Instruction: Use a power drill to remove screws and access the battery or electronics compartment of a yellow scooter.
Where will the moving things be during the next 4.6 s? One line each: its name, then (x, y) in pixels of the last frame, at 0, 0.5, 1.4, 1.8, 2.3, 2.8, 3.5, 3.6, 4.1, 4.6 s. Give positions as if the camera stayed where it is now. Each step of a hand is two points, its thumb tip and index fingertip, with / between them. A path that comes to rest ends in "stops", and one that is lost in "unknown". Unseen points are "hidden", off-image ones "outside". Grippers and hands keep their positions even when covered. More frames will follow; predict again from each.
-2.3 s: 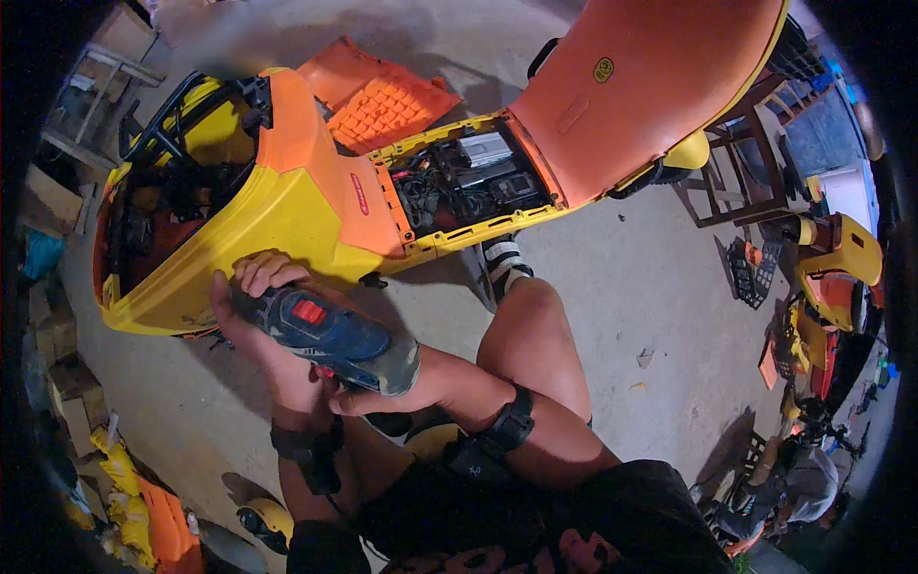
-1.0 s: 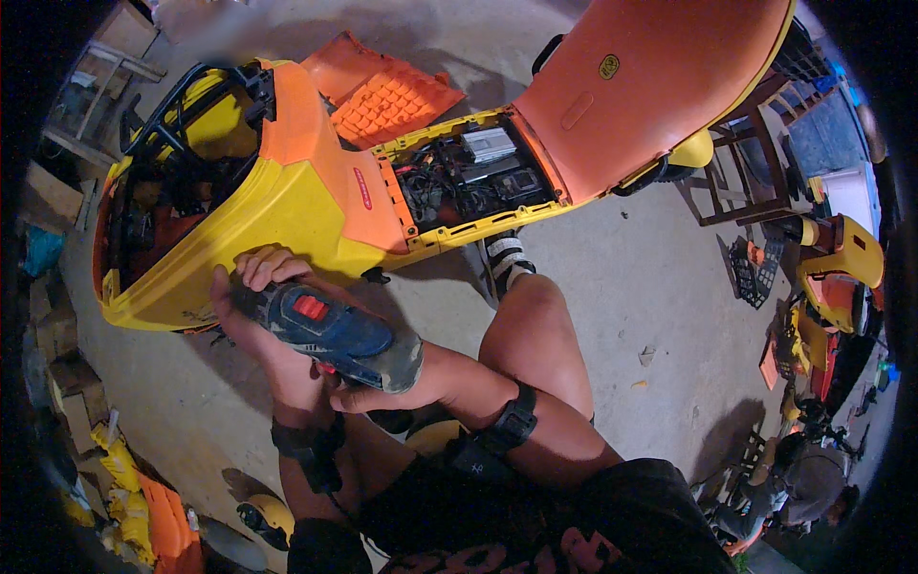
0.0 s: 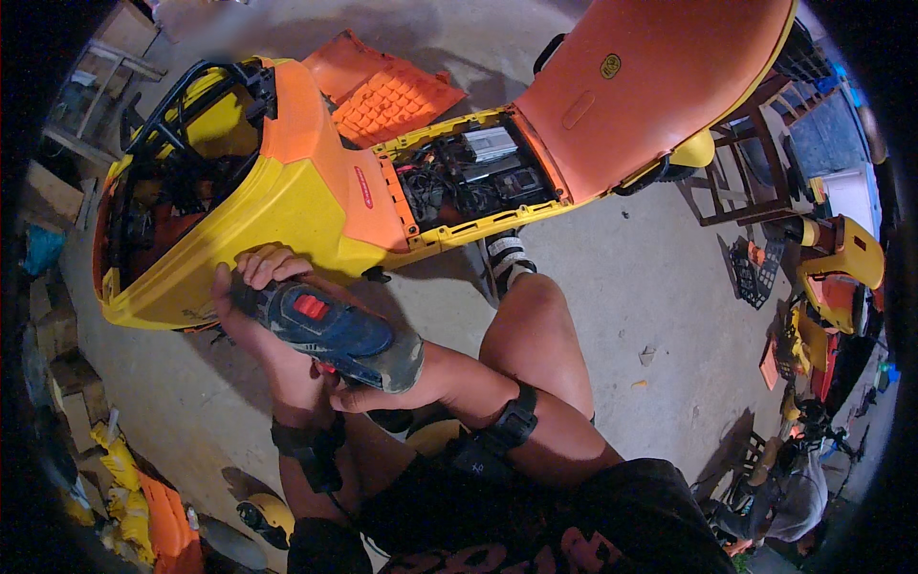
right hand: (341, 412)/(309, 311) (343, 412)/(310, 332) (354, 409)/(324, 350) (352, 407)/(320, 339) (350, 412)/(318, 332) (348, 411)/(317, 331) (348, 410)/(320, 350) (346, 409)/(319, 349) stops

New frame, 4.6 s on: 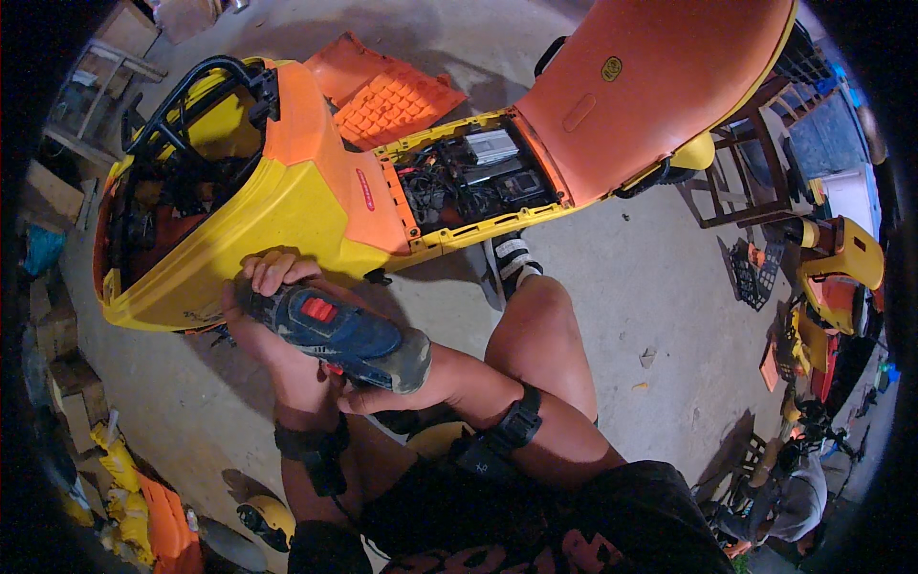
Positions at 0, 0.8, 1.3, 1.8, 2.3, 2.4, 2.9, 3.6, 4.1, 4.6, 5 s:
right hand: (348, 415)/(319, 346) (349, 414)/(322, 356) (348, 413)/(323, 362) (346, 412)/(323, 364) (348, 413)/(325, 367) (348, 413)/(325, 366) (346, 412)/(319, 354) (346, 414)/(319, 356) (346, 414)/(322, 365) (346, 415)/(320, 364) (347, 417)/(317, 351)

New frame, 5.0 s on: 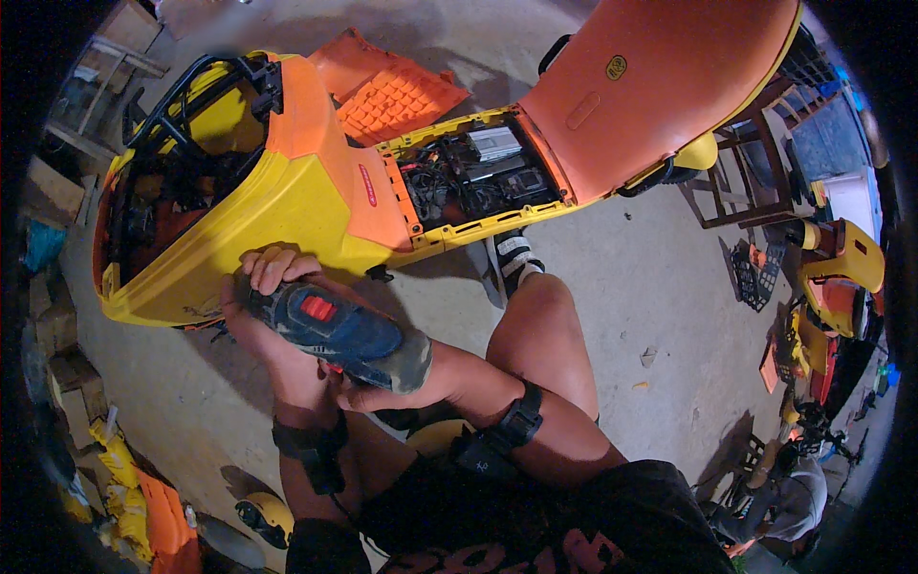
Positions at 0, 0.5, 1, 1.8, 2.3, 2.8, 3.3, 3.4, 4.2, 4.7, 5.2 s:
dark blue cordless power drill: (343, 333) (340, 335) (339, 335) (338, 335) (339, 335) (340, 336) (402, 330) (451, 307) (490, 253) (491, 209) (468, 205)
left hand: (222, 271)/(239, 276) (221, 271)/(239, 280) (221, 271)/(238, 279) (224, 270)/(240, 274) (220, 271)/(237, 278) (221, 272)/(236, 280) (310, 264)/(342, 261) (365, 258)/(399, 255) (527, 325)/(516, 321) (537, 269)/(526, 274) (522, 267)/(512, 268)
right hand: (347, 414)/(317, 347) (344, 412)/(314, 321) (347, 413)/(315, 343) (346, 415)/(312, 339) (347, 416)/(313, 327) (345, 411)/(313, 309) (406, 388)/(385, 310) (432, 360)/(423, 306) (478, 262)/(474, 262) (476, 217)/(477, 216) (447, 207)/(452, 209)

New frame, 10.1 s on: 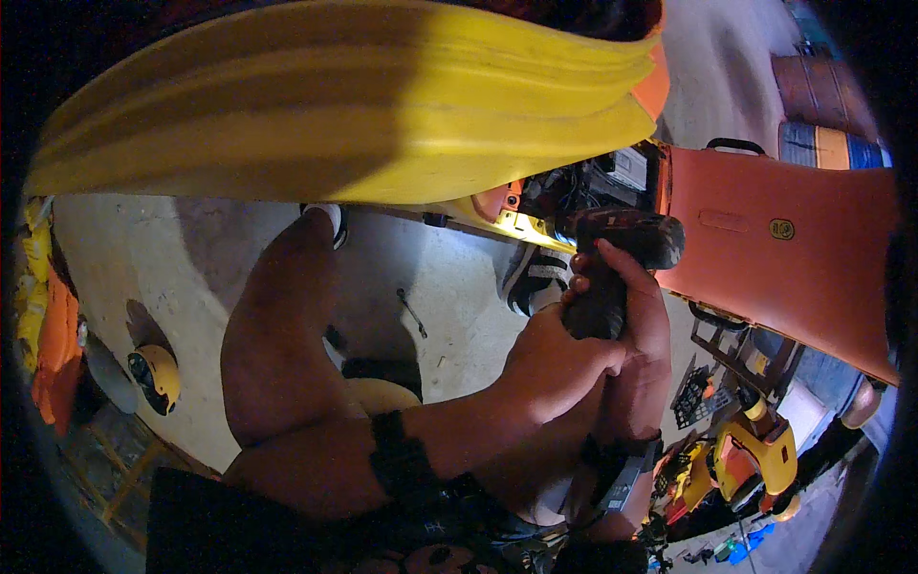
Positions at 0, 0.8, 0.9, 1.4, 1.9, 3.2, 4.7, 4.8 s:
dark blue cordless power drill: (617, 248) (616, 246) (614, 245) (596, 234) (593, 228) (597, 227) (586, 220) (594, 220)
left hand: (613, 356)/(600, 342) (614, 357)/(592, 325) (617, 357)/(593, 325) (600, 347)/(581, 334) (598, 333)/(581, 328) (611, 336)/(584, 322) stops
right hand: (604, 240)/(596, 243) (602, 240)/(592, 237) (602, 239)/(592, 237) (591, 231)/(576, 230) (582, 222)/(568, 222) stops

